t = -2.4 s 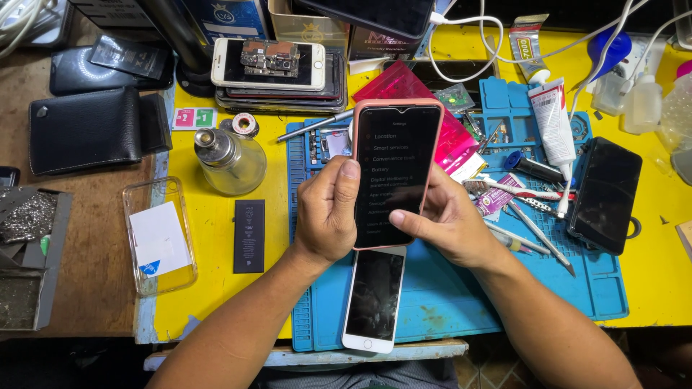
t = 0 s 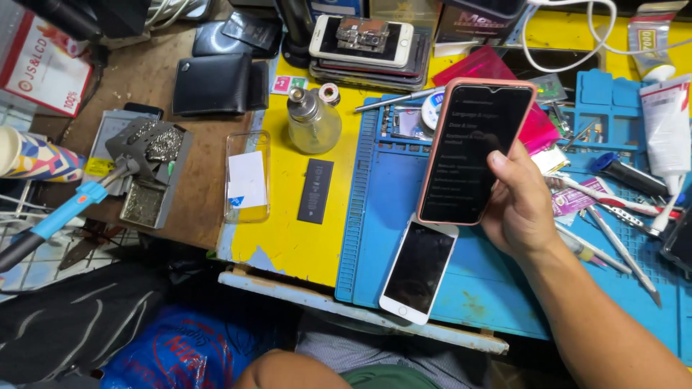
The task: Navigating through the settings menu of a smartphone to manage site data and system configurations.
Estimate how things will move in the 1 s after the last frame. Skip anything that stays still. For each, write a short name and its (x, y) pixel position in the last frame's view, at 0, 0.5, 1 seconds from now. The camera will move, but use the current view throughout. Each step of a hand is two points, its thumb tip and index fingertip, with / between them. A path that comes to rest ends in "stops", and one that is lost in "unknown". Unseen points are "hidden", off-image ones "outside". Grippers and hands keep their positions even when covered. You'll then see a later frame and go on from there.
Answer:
left hand: outside (439, 103)/(444, 55) (430, 110)/(451, 105)

